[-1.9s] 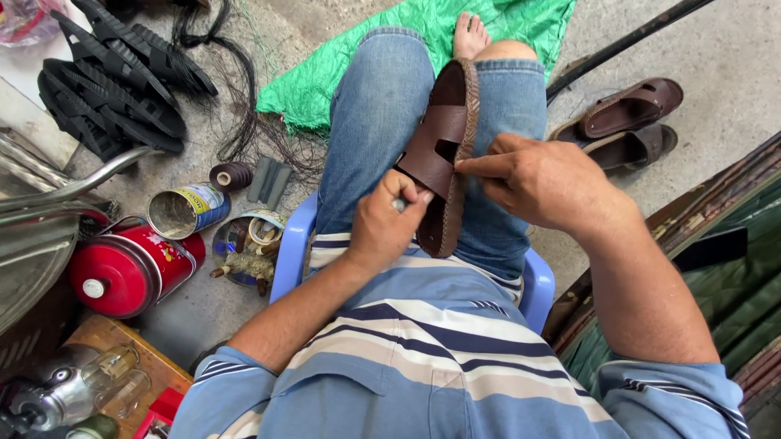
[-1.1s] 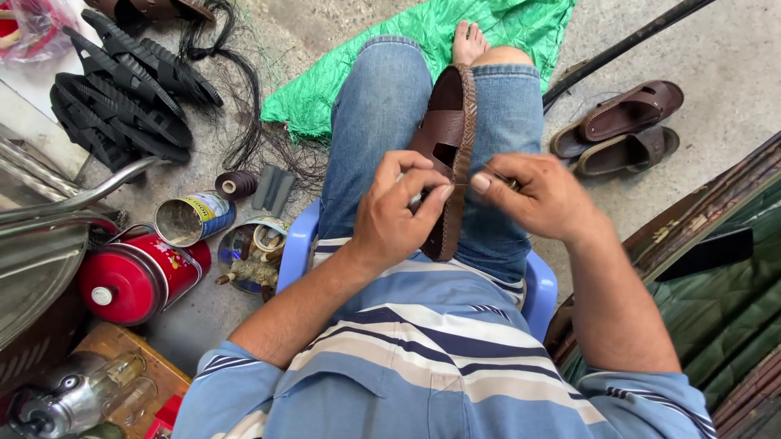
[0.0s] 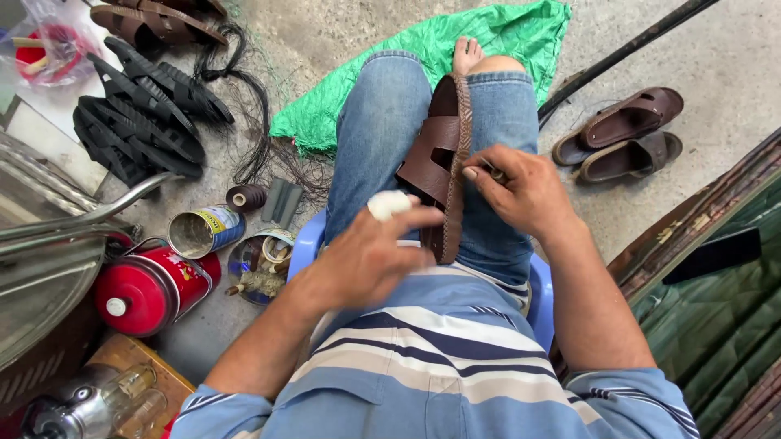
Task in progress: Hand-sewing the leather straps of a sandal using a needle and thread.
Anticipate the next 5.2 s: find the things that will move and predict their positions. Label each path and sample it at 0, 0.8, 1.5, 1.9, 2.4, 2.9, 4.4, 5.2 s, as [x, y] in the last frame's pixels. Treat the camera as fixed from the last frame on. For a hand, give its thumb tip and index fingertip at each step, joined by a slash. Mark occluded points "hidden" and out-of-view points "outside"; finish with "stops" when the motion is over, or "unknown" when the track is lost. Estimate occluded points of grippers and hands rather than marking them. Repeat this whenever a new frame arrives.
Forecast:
sewing awl with wooden handle: [492, 169] [502, 188] [473, 179] hidden hidden hidden hidden [493, 183]
left hand: [409, 259]/[428, 265] [427, 216]/[433, 203] [430, 220]/[415, 188] [449, 199]/[440, 194] [448, 209]/[443, 217] [450, 208]/[450, 206] [429, 201]/[420, 211] [446, 185]/[449, 178]
right hand: [467, 170]/[467, 163] [468, 181]/[469, 172] [494, 195]/[481, 180] [493, 188]/[473, 175] [490, 194]/[467, 174] [478, 190]/[467, 174] [479, 191]/[466, 176] [462, 187]/[463, 179]

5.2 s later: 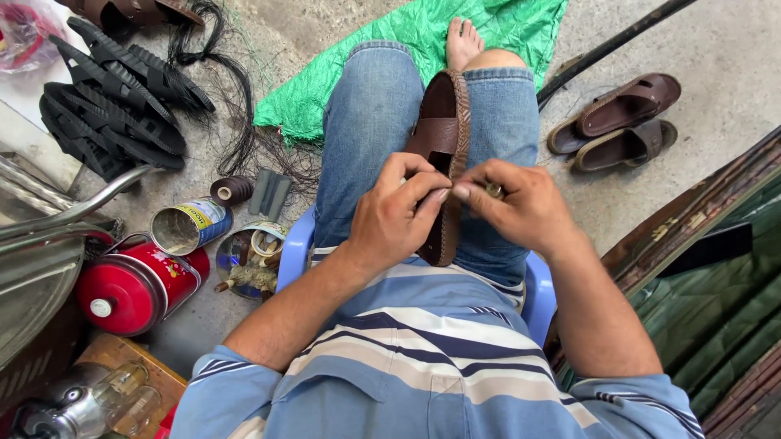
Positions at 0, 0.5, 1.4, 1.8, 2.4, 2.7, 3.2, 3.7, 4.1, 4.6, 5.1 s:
brown leather sandal: [444, 159] [438, 160] [437, 166] [435, 166] [442, 169] [439, 168] [439, 168] [439, 168] [442, 172] [456, 164] [424, 122]
sewing awl with wooden handle: [491, 189] [526, 185] [501, 184] [501, 187] [504, 190] [447, 185] [499, 182] [482, 181] [576, 218] [674, 256] [749, 285]
thin dark sewing thread: [453, 187] [458, 186] [468, 184] [515, 134] [473, 187] [404, 201] [453, 185] hidden hidden hidden hidden
left hand: [442, 193]/[446, 185] [440, 205]/[445, 197] [403, 330]/[423, 338] [416, 208]/[418, 194] [414, 222]/[425, 217] [393, 211]/[400, 204] [332, 195]/[325, 194] [384, 212]/[375, 190] [404, 201]/[400, 168] [432, 212]/[430, 190] [381, 166]/[389, 125]
right hand: [459, 193]/[460, 185] [492, 196]/[488, 192] [474, 183]/[479, 177] [469, 184]/[470, 180] [481, 198]/[481, 167] [451, 207]/[461, 202] [468, 187]/[461, 185] [450, 194]/[461, 167] [509, 169]/[510, 164] unknown

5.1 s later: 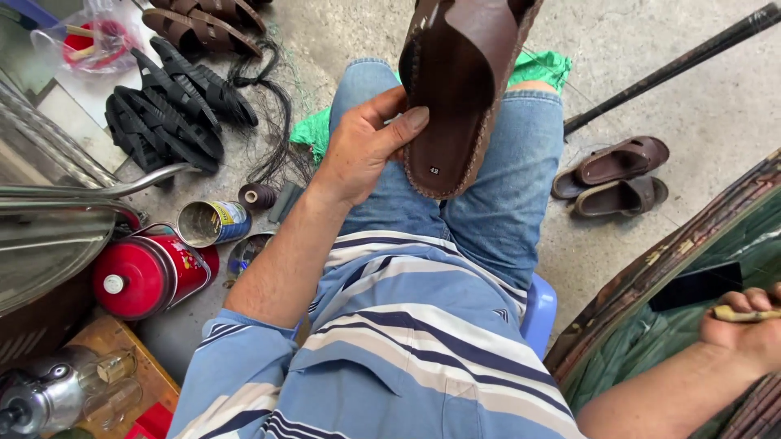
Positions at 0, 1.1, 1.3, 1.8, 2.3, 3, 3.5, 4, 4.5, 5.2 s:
brown leather sandal: [464, 73] [476, 58] [487, 60] [504, 65] [495, 104] [533, 156] [475, 184] [479, 153] stops
sewing awl with wooden handle: [744, 315] [745, 292] [702, 244] [647, 225] [608, 218] [580, 189] [530, 196] [480, 202] [521, 191] hidden
left hand: [423, 115]/[431, 90] [425, 126]/[422, 86] [446, 134]/[428, 89] [449, 147]/[432, 97] [454, 160]/[442, 124] [462, 203]/[469, 175] [425, 224]/[434, 210] [396, 170]/[429, 115] [444, 167]/[460, 136] [232, 87]/[230, 85]
right hand: outside [705, 258]/[697, 277] [669, 221]/[663, 229] [610, 208]/[610, 213] [574, 209]/[574, 211] [623, 150]/[631, 109] [496, 145]/[511, 103] [447, 192]/[456, 178] [483, 189]/[491, 175] [665, 152]/[672, 126]

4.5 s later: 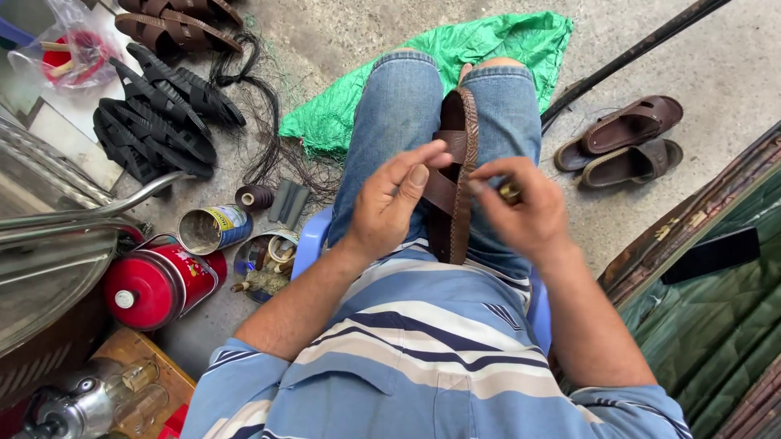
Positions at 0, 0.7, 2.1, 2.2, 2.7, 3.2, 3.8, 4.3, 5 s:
brown leather sandal: [453, 174] [453, 174] [449, 159] [449, 160] [447, 159] [453, 161] [463, 160] [458, 156] [458, 149]
left hand: [421, 178]/[436, 141] [196, 109]/[194, 106] [456, 198]/[460, 193] [458, 199]/[462, 194] [462, 201]/[467, 192] [446, 191]/[446, 193] [454, 181]/[463, 166] [451, 202]/[461, 182] [454, 186]/[465, 176]
right hand: [469, 191]/[475, 177] [663, 138]/[671, 107] [502, 196]/[481, 180] [504, 196]/[482, 180] [496, 193]/[482, 183] [484, 198]/[474, 184] stops

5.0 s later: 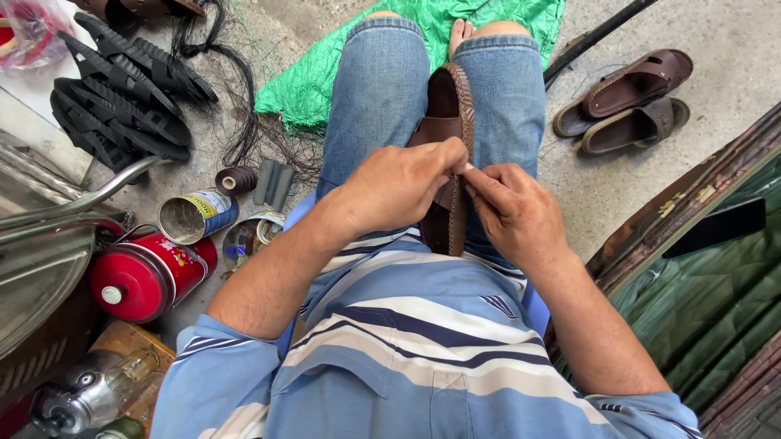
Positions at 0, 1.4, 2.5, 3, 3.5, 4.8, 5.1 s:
brown leather sandal: [447, 140] [441, 160] [441, 158] [441, 164] [443, 163] stops
sewing awl with wooden handle: hidden hidden [517, 180] [613, 135] hidden hidden hidden
left hand: [443, 180]/[455, 169] [405, 183]/[405, 181] [437, 193]/[448, 164] [107, 144]/[88, 133] [447, 184]/[441, 157] [441, 185]/[442, 185] [439, 189]/[434, 185]

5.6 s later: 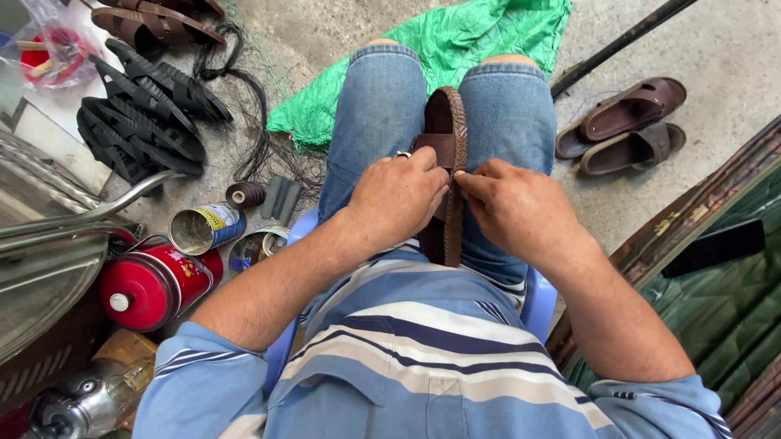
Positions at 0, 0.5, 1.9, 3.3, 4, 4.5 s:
sewing awl with wooden handle: hidden hidden hidden hidden [496, 196] [528, 157]
left hand: [443, 187]/[432, 190] [438, 201]/[437, 188] [426, 176]/[424, 157] [436, 172]/[463, 158] [406, 194]/[420, 157] [411, 179]/[413, 161]
right hand: [471, 199]/[460, 184] [469, 199]/[459, 181] [464, 192]/[456, 176] [483, 207]/[460, 177] [462, 199]/[464, 192] [494, 165]/[492, 157]

